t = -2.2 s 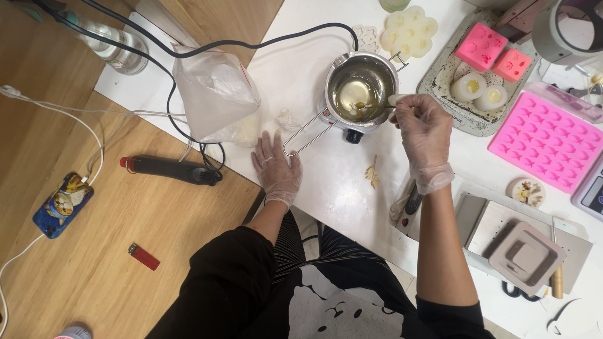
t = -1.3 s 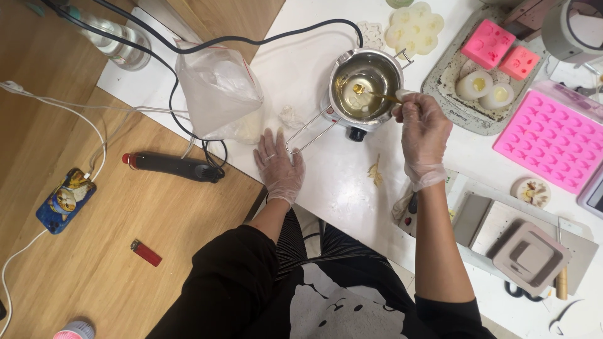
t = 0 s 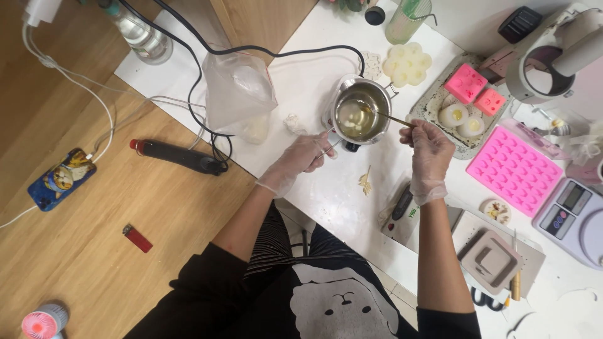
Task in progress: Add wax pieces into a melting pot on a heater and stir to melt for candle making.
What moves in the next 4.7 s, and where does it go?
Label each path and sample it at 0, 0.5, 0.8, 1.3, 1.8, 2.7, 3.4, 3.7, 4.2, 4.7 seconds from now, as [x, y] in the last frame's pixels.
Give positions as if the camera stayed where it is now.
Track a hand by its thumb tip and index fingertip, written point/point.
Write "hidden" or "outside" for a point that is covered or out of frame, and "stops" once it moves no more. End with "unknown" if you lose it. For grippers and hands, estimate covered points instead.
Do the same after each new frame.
steel melting pot with wire handle: [361, 111] [356, 107] [355, 101] [357, 105] [356, 102] [350, 100] [351, 103] [352, 102] [361, 101] [361, 100]
gold stirring spoon: [388, 117] [379, 128] [372, 127] [370, 118] [370, 122] [377, 126] [379, 116] [386, 120] stops
left hand: [326, 131]/[333, 153] [323, 135]/[329, 155] [321, 134]/[327, 154] [321, 138]/[332, 157] [319, 137]/[327, 155] [312, 132]/[322, 152] [312, 134]/[321, 152] [314, 133]/[322, 151] [325, 131]/[332, 149] [324, 125]/[336, 141]
right hand: [415, 129]/[412, 119] [405, 140]/[399, 129] [400, 143]/[397, 135] [398, 137]/[395, 130] [405, 135]/[397, 135] [413, 139]/[410, 135] [410, 129]/[406, 120] [414, 134]/[406, 125] [413, 136]/[407, 129] [407, 135]/[402, 127]

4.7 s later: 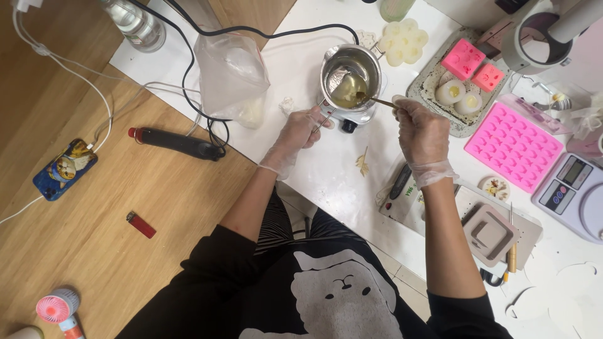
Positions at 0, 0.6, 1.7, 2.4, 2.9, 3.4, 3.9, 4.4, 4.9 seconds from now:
steel melting pot with wire handle: [351, 78] [350, 75] [355, 71] [355, 71] [354, 72] [363, 81] [359, 78] [364, 78] [364, 78]
gold stirring spoon: [378, 101] [379, 83] [381, 75] [380, 82] [379, 83] [389, 98] [382, 93] [380, 95] [382, 78]
left hand: [314, 107]/[328, 123] [318, 108]/[339, 123] [285, 145]/[279, 123] [284, 144]/[279, 123] [311, 140]/[319, 128] [310, 127]/[323, 117] [299, 113]/[311, 112] [279, 133]/[273, 140] [282, 135]/[274, 140]
right hand: [399, 112]/[394, 104] [396, 81]/[392, 75] [408, 77]/[402, 72] [408, 79]/[398, 74] [412, 89]/[403, 84] [414, 103]/[409, 93] [404, 104]/[402, 97] [400, 98]/[395, 94] [404, 84]/[398, 79]

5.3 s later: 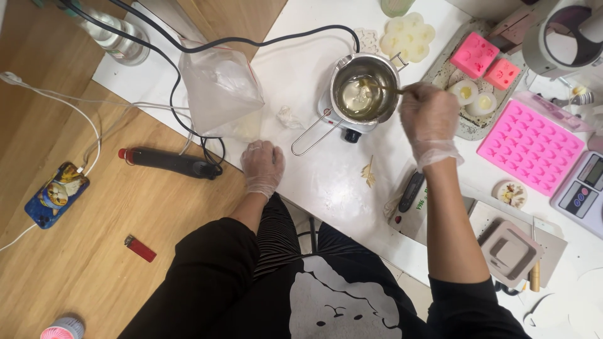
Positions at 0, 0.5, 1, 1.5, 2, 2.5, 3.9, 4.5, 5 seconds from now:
gold stirring spoon: [383, 88] [366, 100] [384, 102] [379, 92] [380, 105] [386, 94] [375, 106] stops
left hand: [278, 149]/[272, 155] [279, 148]/[271, 155] [278, 148]/[271, 156] [279, 148]/[272, 155] [279, 149]/[272, 156] [277, 149]/[271, 157] [278, 199]/[282, 199] [266, 240]/[270, 240] [275, 234]/[277, 233]
right hand: [409, 95]/[403, 89] [393, 107]/[388, 103] [416, 105]/[411, 101] [406, 101]/[397, 92] [416, 105]/[400, 104] [421, 99]/[409, 92] [381, 175]/[382, 163] [350, 129]/[350, 139] [350, 133]/[348, 140]

